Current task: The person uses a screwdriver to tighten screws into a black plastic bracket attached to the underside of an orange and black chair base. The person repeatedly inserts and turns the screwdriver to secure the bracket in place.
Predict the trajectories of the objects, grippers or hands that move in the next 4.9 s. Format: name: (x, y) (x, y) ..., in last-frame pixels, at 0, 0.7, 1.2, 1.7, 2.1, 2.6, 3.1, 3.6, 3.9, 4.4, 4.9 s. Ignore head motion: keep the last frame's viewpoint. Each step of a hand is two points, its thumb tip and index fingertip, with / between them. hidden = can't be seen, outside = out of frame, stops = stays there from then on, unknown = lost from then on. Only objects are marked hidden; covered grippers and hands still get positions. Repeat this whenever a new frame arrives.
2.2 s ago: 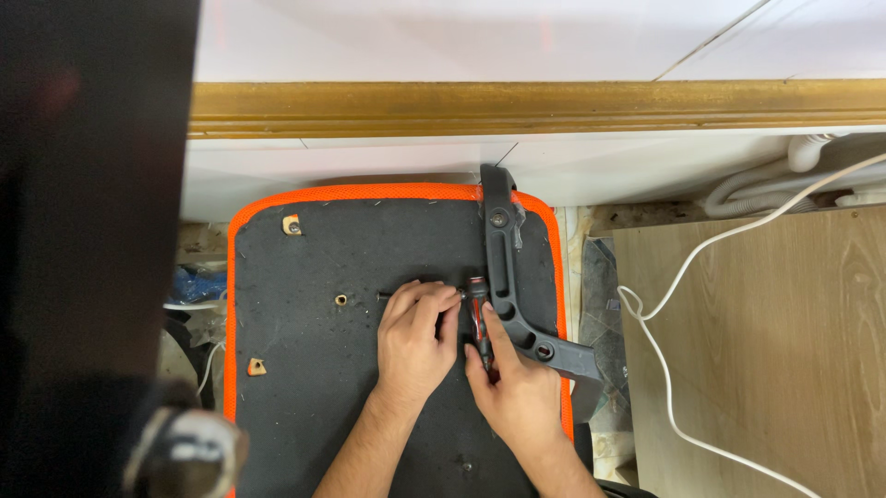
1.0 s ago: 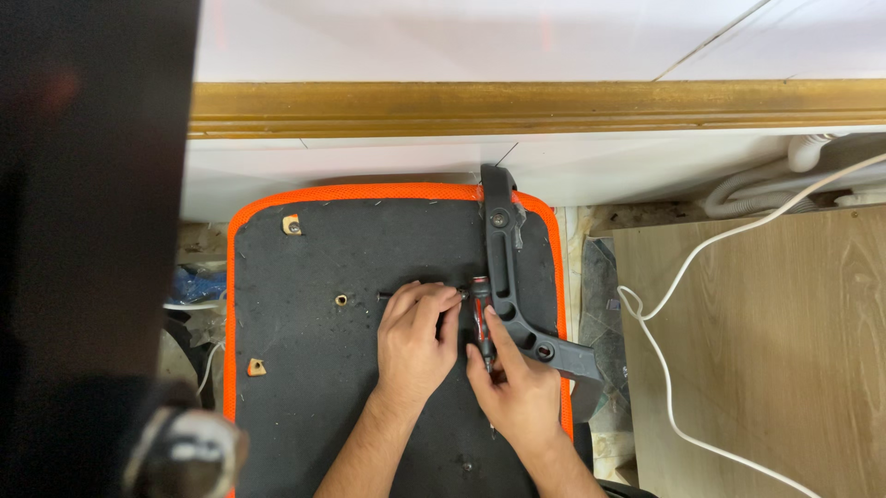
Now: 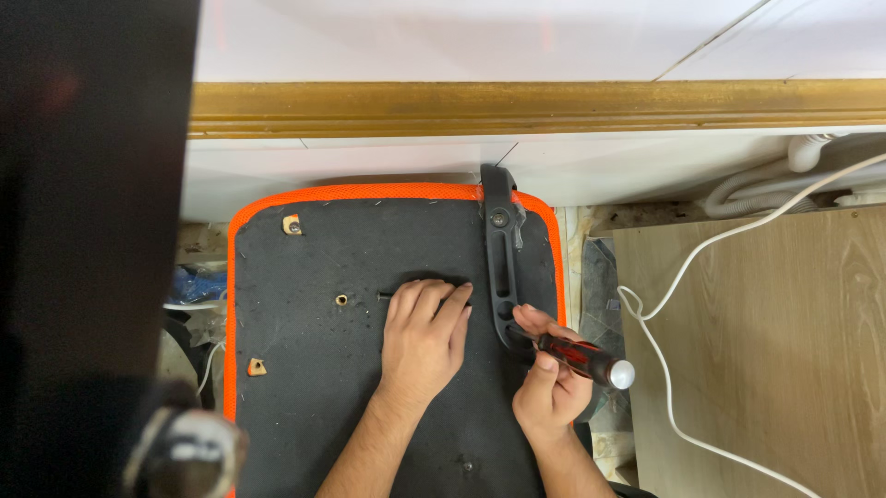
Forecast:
red and black screwdriver: (572, 356) (547, 361) (537, 364) (507, 354) (514, 352) (520, 361) (508, 364) (495, 366) (496, 360) (509, 352) (506, 353)
right hand: (544, 354)/(551, 326) (517, 348)/(536, 329) (505, 351)/(522, 332) (470, 341)/(496, 322) (463, 340)/(500, 312) (464, 330)/(489, 302) (454, 339)/(487, 314) (446, 340)/(481, 317) (462, 351)/(473, 323) (468, 343)/(489, 318) (465, 339)/(496, 316)

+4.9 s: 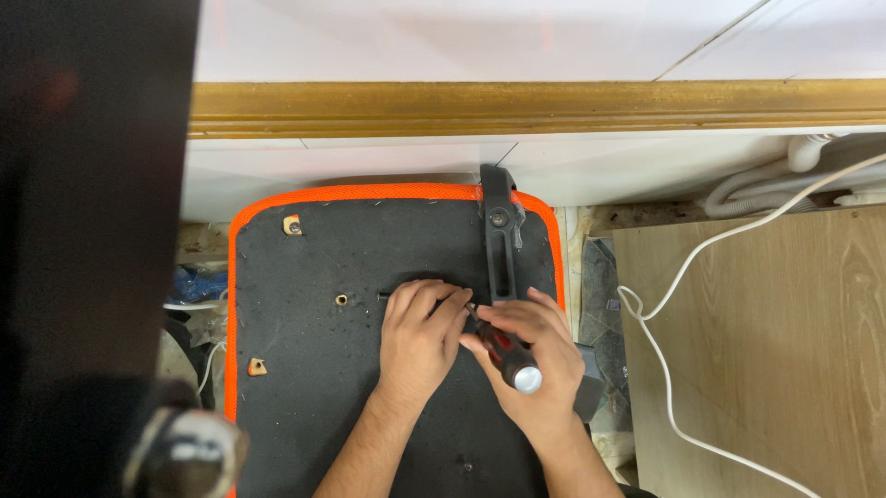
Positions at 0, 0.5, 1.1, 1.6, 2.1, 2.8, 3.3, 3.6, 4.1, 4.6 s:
red and black screwdriver: (505, 351) (505, 352) (500, 365) (489, 362) (477, 354) (508, 339) (517, 337) (507, 350) (500, 350) (500, 352)
right hand: (465, 337)/(496, 314) (465, 339)/(490, 314) (444, 350)/(470, 314) (441, 338)/(464, 309) (437, 335)/(465, 308) (473, 340)/(487, 299) (483, 340)/(494, 294) (458, 330)/(490, 309) (453, 332)/(480, 308) (456, 335)/(478, 308)

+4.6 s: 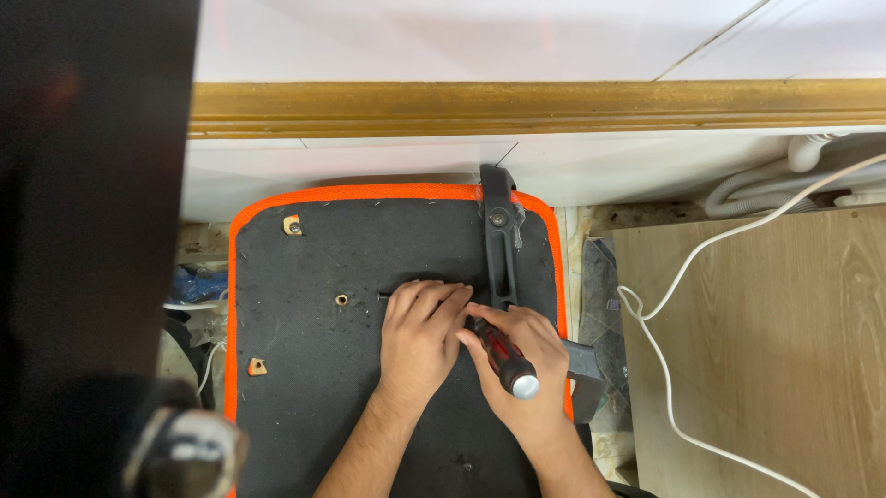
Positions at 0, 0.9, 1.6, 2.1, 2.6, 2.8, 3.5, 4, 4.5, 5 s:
red and black screwdriver: (501, 351) (504, 356) (519, 351) (522, 337) (515, 334) (520, 327) (514, 338) (518, 331) (520, 328) (515, 342)
left hand: (466, 306)/(465, 288) (466, 305)/(466, 289) (466, 305)/(467, 291) (467, 305)/(466, 289) (467, 303)/(464, 287) (466, 303)/(463, 289) (468, 302)/(467, 286) (469, 304)/(466, 286) (467, 302)/(465, 288) (483, 317)/(476, 304)
right hand: (456, 335)/(479, 308) (476, 354)/(485, 321) (473, 333)/(474, 297) (469, 323)/(501, 302) (467, 321)/(496, 298) (483, 330)/(490, 289) (478, 335)/(494, 307) (486, 334)/(505, 306) (503, 337)/(519, 298) (471, 337)/(516, 317)

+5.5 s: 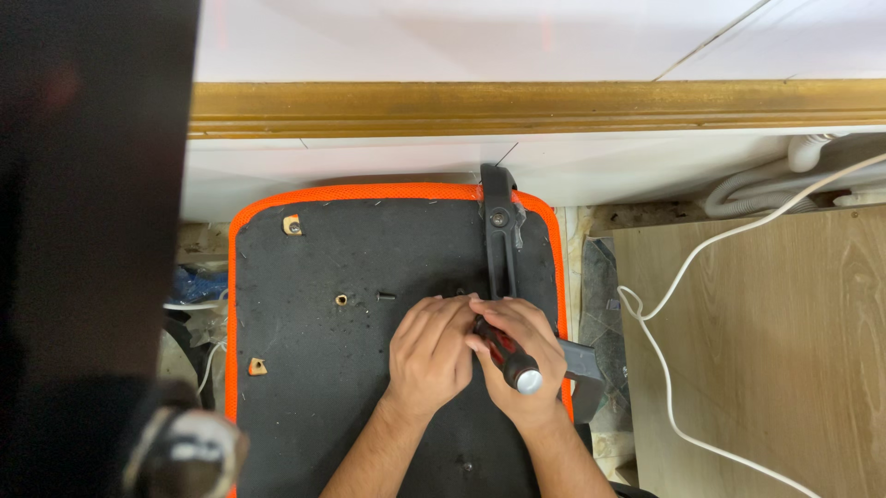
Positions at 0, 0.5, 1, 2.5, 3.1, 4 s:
red and black screwdriver: (504, 350) (491, 364) (480, 352) (445, 349) (442, 341) (454, 338)
left hand: (469, 319)/(473, 309) (482, 354)/(472, 358) (475, 340)/(462, 343) (455, 351)/(426, 333) (458, 344)/(417, 331) (451, 339)/(439, 311)
right hand: (463, 335)/(486, 313) (481, 337)/(493, 329) (463, 324)/(468, 307) (463, 307)/(461, 298) (460, 306)/(461, 299) (475, 319)/(463, 284)

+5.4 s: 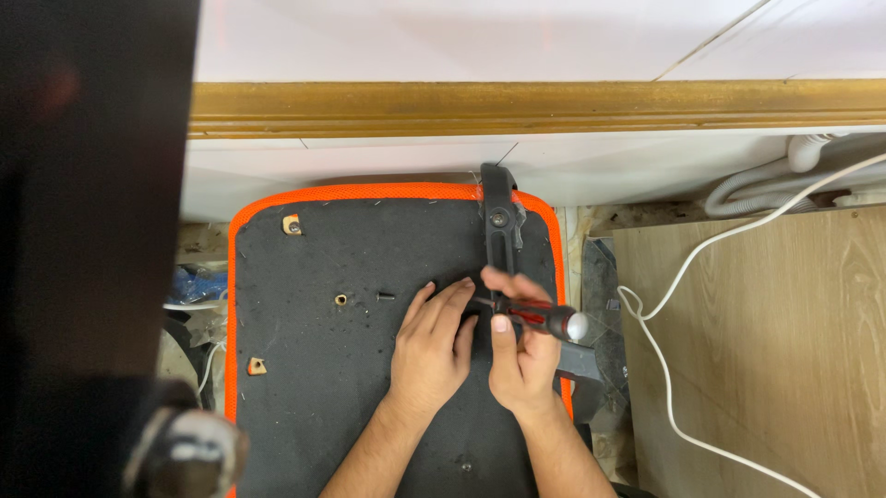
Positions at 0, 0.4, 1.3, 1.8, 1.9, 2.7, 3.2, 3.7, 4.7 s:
red and black screwdriver: (527, 313) (542, 326) (547, 314) (548, 315) (548, 315) (546, 318) (546, 320) (522, 342) (438, 346)
small black screw: (386, 296) (386, 296) (386, 296) (386, 296) (386, 296) (354, 293) (334, 292) (344, 300) (344, 304)
left hand: (471, 316)/(468, 285) (474, 324)/(466, 283) (451, 313)/(425, 284) (403, 298)/(374, 270) (396, 301)/(377, 284) (354, 291)/(345, 285) (343, 296)/(335, 279) (353, 303)/(338, 297) (356, 313)/(340, 296)
right hand: (497, 322)/(516, 289) (515, 331)/(535, 294) (519, 311)/(526, 288) (516, 312)/(522, 289) (517, 313)/(523, 289) (524, 318)/(522, 291) (524, 318)/(522, 291) (484, 345)/(498, 316) (434, 370)/(444, 336)

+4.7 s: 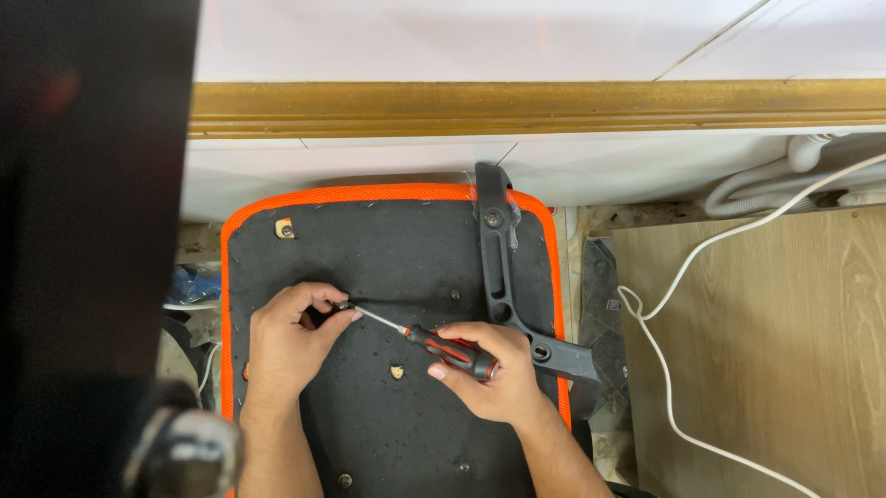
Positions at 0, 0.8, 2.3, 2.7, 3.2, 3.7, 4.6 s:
red and black screwdriver: (436, 346) (436, 328) (432, 323) (432, 323) (431, 322) (432, 322) (441, 324)
left hand: (355, 313)/(339, 295) (339, 310)/(339, 292) (339, 308)/(339, 291) (337, 308)/(339, 294) (338, 307)/(331, 294) (324, 315)/(337, 294) (335, 316)/(332, 300)
right hand: (432, 370)/(443, 336) (443, 348)/(471, 322) (449, 334)/(464, 310) (451, 340)/(467, 314) (450, 335)/(466, 313) (451, 338)/(467, 316) (470, 335)/(485, 313)

